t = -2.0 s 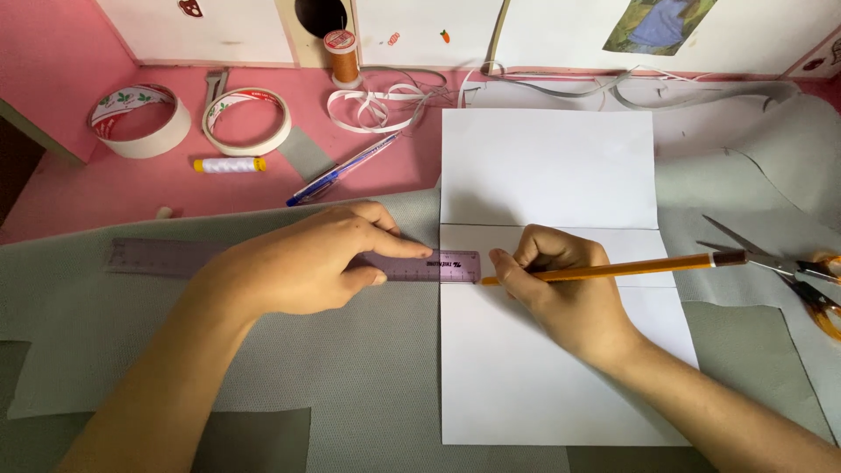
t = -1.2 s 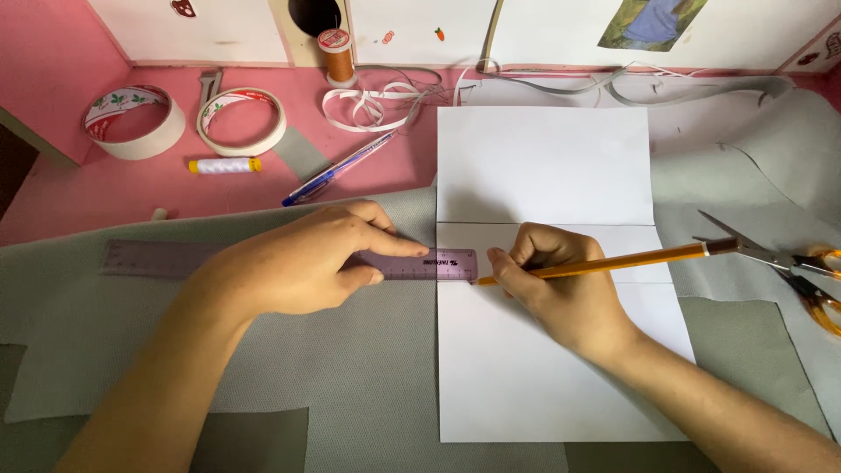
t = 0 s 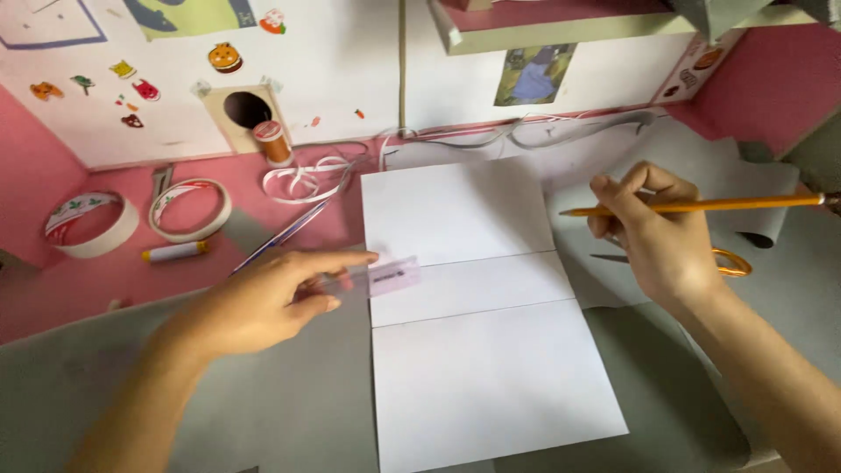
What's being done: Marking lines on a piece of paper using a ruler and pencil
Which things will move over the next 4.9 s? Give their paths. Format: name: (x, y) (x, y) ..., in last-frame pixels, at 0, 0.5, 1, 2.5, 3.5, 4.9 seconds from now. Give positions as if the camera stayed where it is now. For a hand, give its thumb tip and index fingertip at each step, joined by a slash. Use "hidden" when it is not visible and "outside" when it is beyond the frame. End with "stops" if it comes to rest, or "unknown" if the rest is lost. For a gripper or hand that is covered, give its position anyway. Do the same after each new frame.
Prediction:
purple transparent ruler: (250, 319) (423, 299) (427, 300) (426, 302) stops
orange pencil: (700, 205) (685, 240) (700, 241) (696, 260) (687, 256) (669, 266)
left hand: (329, 297)/(379, 257) (517, 289)/(533, 269) (521, 298)/(534, 272) stops
right hand: (599, 177)/(627, 212) (597, 206)/(601, 241) (617, 200)/(621, 238) (595, 230)/(616, 251) (583, 248)/(617, 275) (566, 264)/(605, 288)

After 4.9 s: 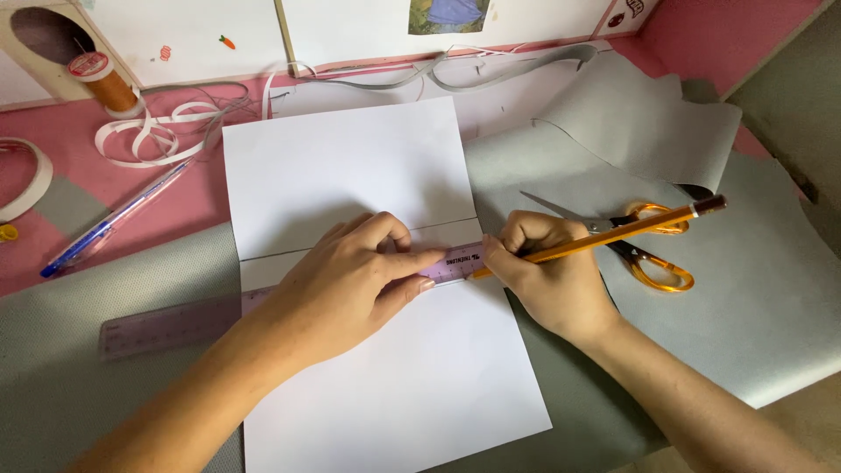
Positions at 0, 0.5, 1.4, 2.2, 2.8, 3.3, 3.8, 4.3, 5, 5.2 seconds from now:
purple transparent ruler: (297, 300) (296, 299) (300, 303) (140, 403) (367, 401) (359, 375) (361, 364) (361, 363) (359, 370) (358, 370)
orange pencil: (597, 239) (596, 239) (629, 237) (544, 207) (497, 154) (512, 189) (512, 184) (513, 187) (483, 189) (480, 192)
white paper sheet with two ruled lines: (369, 277) (369, 277) (369, 277) (365, 302) (430, 376) (433, 347) stops
left hand: (427, 282)/(443, 254) (425, 282)/(442, 252) (424, 288)/(428, 242) (243, 324)/(283, 293) (361, 323)/(364, 261) (360, 431)/(362, 252) stops
right hand: (484, 238)/(525, 267) (486, 238)/(529, 265) (527, 181)/(529, 214) (440, 211)/(482, 199) (430, 100)/(426, 167) (408, 160)/(432, 205) (408, 156)/(429, 193) (393, 172)/(419, 206) (380, 222)/(426, 239) (381, 228)/(426, 241)

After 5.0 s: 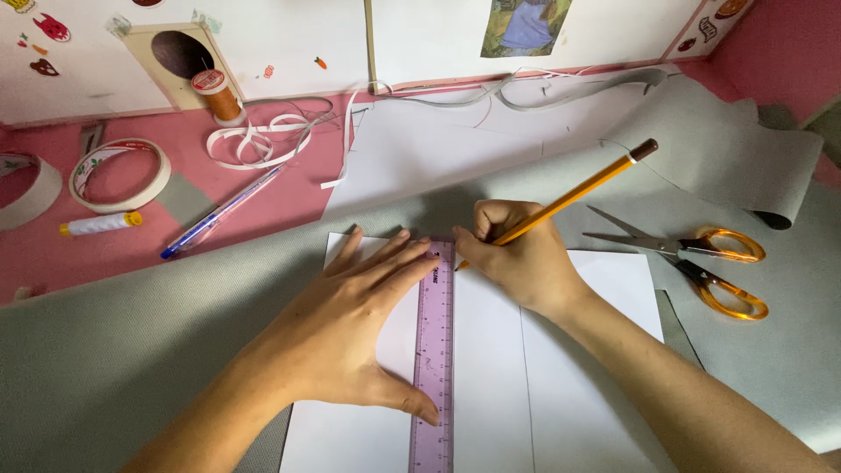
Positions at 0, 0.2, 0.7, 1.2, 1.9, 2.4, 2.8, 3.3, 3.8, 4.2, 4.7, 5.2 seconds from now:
purple transparent ruler: (434, 365) (433, 366) (431, 369) (431, 371) (411, 381) (414, 422) (409, 468) outside stops
orange pencil: (556, 206) (553, 208) (552, 206) (553, 208) (463, 248) (600, 280) (609, 287) (604, 279) (602, 282) (618, 258) (607, 260) (575, 305)
white paper sheet with two ruled lines: (490, 355) (490, 355) (490, 355) (490, 355) (499, 327) (491, 285) stops
left hand: (433, 428)/(438, 259) (433, 428)/(438, 261) (433, 428)/(438, 261) (431, 426)/(437, 261) (413, 416)/(422, 260) outside/(434, 327) outside/(446, 336) outside/(449, 359) outside/(449, 367) outside/(449, 364) outside/(450, 361) outside/(449, 364)
right hand: (453, 231)/(497, 250) (454, 237)/(498, 252) (459, 239)/(499, 251) (453, 240)/(493, 254) (457, 191)/(483, 199) (516, 179)/(477, 184) (542, 201)/(496, 216) (548, 196)/(497, 218) (545, 199)/(490, 225) (550, 192)/(521, 229) (462, 281)/(493, 283) (454, 325)/(508, 348)

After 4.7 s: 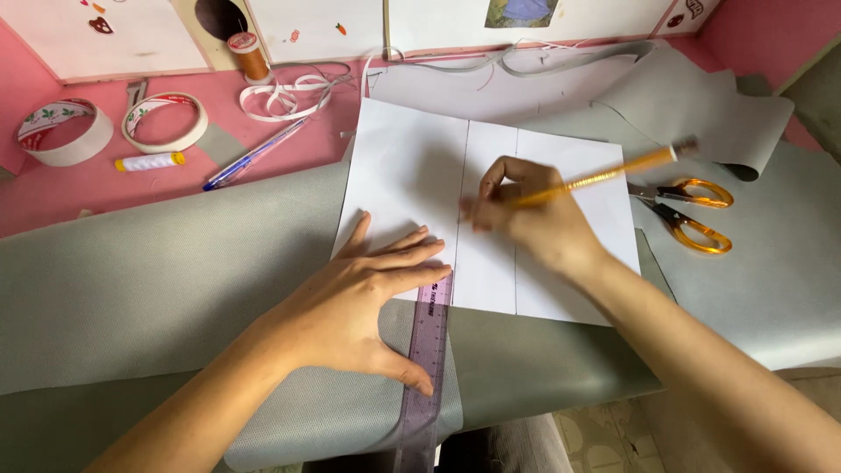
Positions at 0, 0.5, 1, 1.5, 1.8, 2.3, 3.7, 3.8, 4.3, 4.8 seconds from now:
purple transparent ruler: (422, 377) (423, 378) (424, 379) (422, 380) (422, 380) (388, 318) (352, 300) (345, 300) (350, 303) (359, 308)
orange pencil: (582, 181) (556, 224) (555, 225) (554, 227) (554, 225) (595, 241) (572, 254) (573, 254) (570, 255) (579, 253)
left hand: (425, 401)/(449, 271) (426, 402)/(449, 272) (426, 404)/(448, 271) (426, 402)/(448, 271) (423, 402)/(446, 271) (374, 245)/(365, 185) (358, 227)/(325, 173) (345, 216)/(318, 175) (340, 218)/(332, 188) (362, 244)/(367, 230)
right hand: (461, 204)/(487, 206) (454, 246)/(499, 261) (452, 248)/(499, 263) (455, 248)/(499, 263) (455, 248)/(499, 263) (474, 206)/(485, 229) (472, 217)/(480, 239) (471, 217)/(480, 239) (473, 218)/(482, 240) (478, 214)/(486, 238)

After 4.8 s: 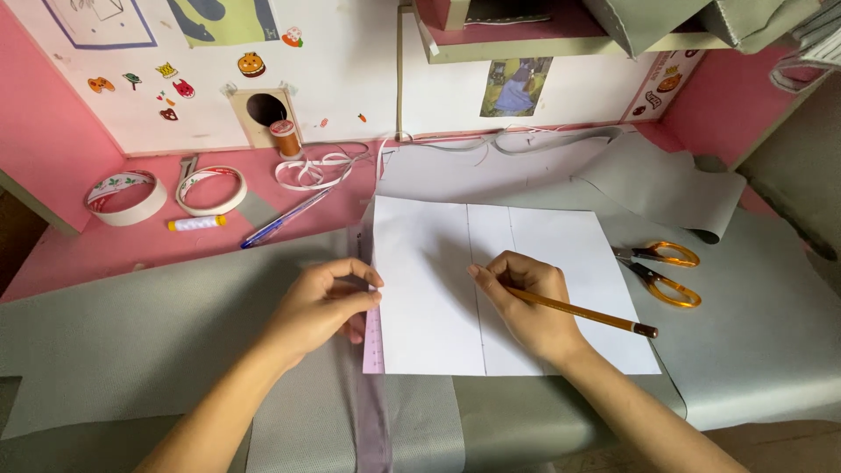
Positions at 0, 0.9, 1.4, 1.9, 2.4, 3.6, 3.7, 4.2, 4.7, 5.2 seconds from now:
purple transparent ruler: (373, 355) (380, 365) (381, 367) (383, 360) (351, 305) (342, 339) (344, 341) (350, 348) (374, 342) (327, 326)
orange pencil: (565, 307) (565, 307) (566, 309) (613, 297) (612, 297) (608, 298) (609, 298) (610, 298) (618, 293) (610, 304)
white paper sheet with two ruled lines: (497, 284) (499, 303) (498, 304) (486, 302) (432, 289) (455, 312) (456, 315) (465, 322) (468, 312) (438, 323)
left hand: (378, 298)/(382, 285) (388, 325)/(399, 309) (390, 326)/(400, 310) (370, 294)/(376, 271) (305, 245)/(299, 219) (340, 282)/(342, 237) (343, 285)/(346, 242) (346, 288)/(358, 252) (343, 275)/(299, 216) (329, 260)/(281, 167)
right hand: (478, 272)/(485, 293) (477, 271)/(486, 291) (476, 272)/(485, 294) (516, 240)/(520, 270) (513, 242)/(516, 268) (509, 243)/(514, 270) (508, 245)/(513, 269) (511, 242)/(514, 271) (522, 236)/(518, 271) (555, 224)/(526, 265)

